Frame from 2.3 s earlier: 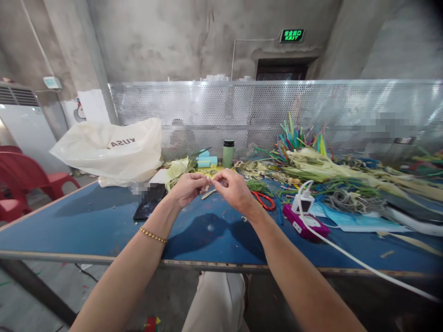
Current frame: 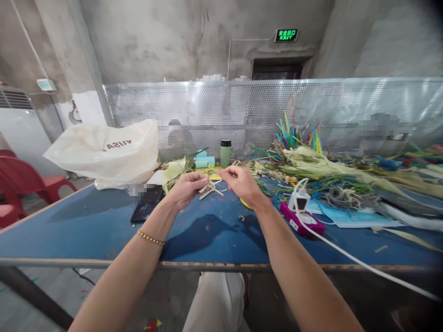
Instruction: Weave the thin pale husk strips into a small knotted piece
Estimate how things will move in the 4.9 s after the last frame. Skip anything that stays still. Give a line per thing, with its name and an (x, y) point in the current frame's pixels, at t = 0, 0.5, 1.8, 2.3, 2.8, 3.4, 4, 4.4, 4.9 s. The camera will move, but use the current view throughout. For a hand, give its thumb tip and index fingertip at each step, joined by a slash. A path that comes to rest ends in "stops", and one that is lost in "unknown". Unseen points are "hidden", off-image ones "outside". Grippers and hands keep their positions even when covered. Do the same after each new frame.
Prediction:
thin pale husk strip weaving: (212, 184) (212, 184) (212, 191) (212, 185) (212, 184) (209, 181) (209, 182) (205, 177) (204, 180)
left hand: (211, 180)/(208, 185) (213, 182)/(210, 186) (219, 196)/(216, 197) (214, 185)/(211, 189) (214, 183)/(209, 188) (211, 179)/(209, 183) (210, 181)/(208, 183) (207, 175)/(203, 178) (205, 175)/(201, 179)
right hand: (216, 173)/(221, 182) (214, 179)/(217, 185) (213, 188)/(213, 190) (214, 172)/(216, 183) (215, 178)/(217, 182) (210, 177)/(214, 186) (213, 180)/(214, 183) (205, 181)/(209, 191) (208, 187)/(210, 193)

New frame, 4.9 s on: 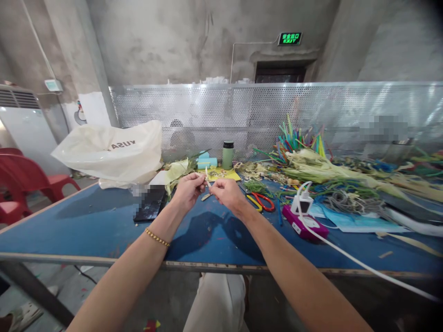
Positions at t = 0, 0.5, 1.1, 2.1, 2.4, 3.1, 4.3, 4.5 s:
thin pale husk strip weaving: (208, 182) (206, 182) (210, 183) (211, 183) (215, 182) (216, 187) (218, 191) (217, 196)
left hand: (209, 176)/(204, 180) (209, 175)/(205, 180) (214, 179)/(208, 184) (213, 181)/(208, 186) (216, 180)/(215, 184) (218, 183)/(216, 187) (221, 195)/(219, 195) (223, 202)/(220, 201)
right hand: (211, 189)/(213, 194) (215, 177)/(218, 189) (217, 181)/(216, 184) (217, 184)/(214, 184) (219, 183)/(217, 184) (216, 178)/(220, 183) (222, 175)/(222, 180) (212, 190)/(216, 194)

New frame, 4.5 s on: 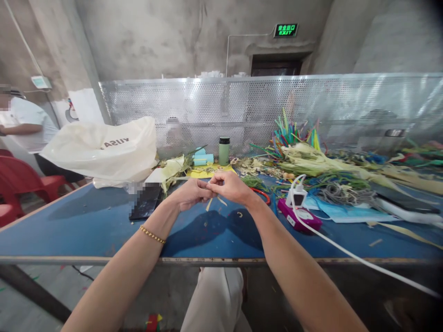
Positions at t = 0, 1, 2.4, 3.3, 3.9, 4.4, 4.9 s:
thin pale husk strip weaving: (213, 192) (208, 177) (207, 173) (205, 174) (211, 172) (212, 175) (212, 180)
left hand: (218, 197)/(216, 196) (210, 177)/(208, 177) (210, 175)/(210, 178) (208, 171)/(205, 179) (213, 175)/(213, 174) (213, 177)/(212, 180) (218, 184)/(215, 186)
right hand: (208, 186)/(212, 190) (221, 167)/(220, 175) (207, 176)/(212, 183) (206, 176)/(211, 185) (213, 171)/(215, 176) stops

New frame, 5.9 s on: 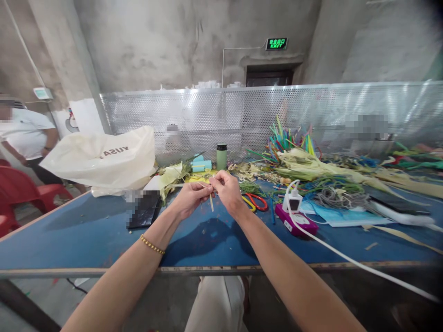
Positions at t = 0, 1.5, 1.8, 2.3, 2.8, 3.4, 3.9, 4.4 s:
left hand: (214, 190)/(213, 192) (215, 194)/(213, 197) (214, 194)/(211, 195) (216, 196)/(212, 197) (209, 187)/(208, 189) (210, 189)/(206, 192) (208, 186)/(205, 188) (205, 183)/(205, 184)

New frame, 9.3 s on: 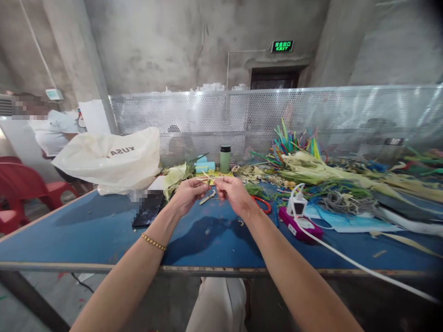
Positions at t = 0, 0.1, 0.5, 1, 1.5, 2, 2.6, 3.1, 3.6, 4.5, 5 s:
thin pale husk strip weaving: (210, 182) (211, 182) (213, 181) (209, 182) (211, 184) (210, 184) (213, 190) stops
left hand: (212, 187)/(212, 183) (212, 188)/(212, 183) (211, 188)/(210, 184) (211, 182)/(212, 182) (212, 184)/(213, 184) (212, 184)/(212, 184) (215, 186)/(216, 189) stops

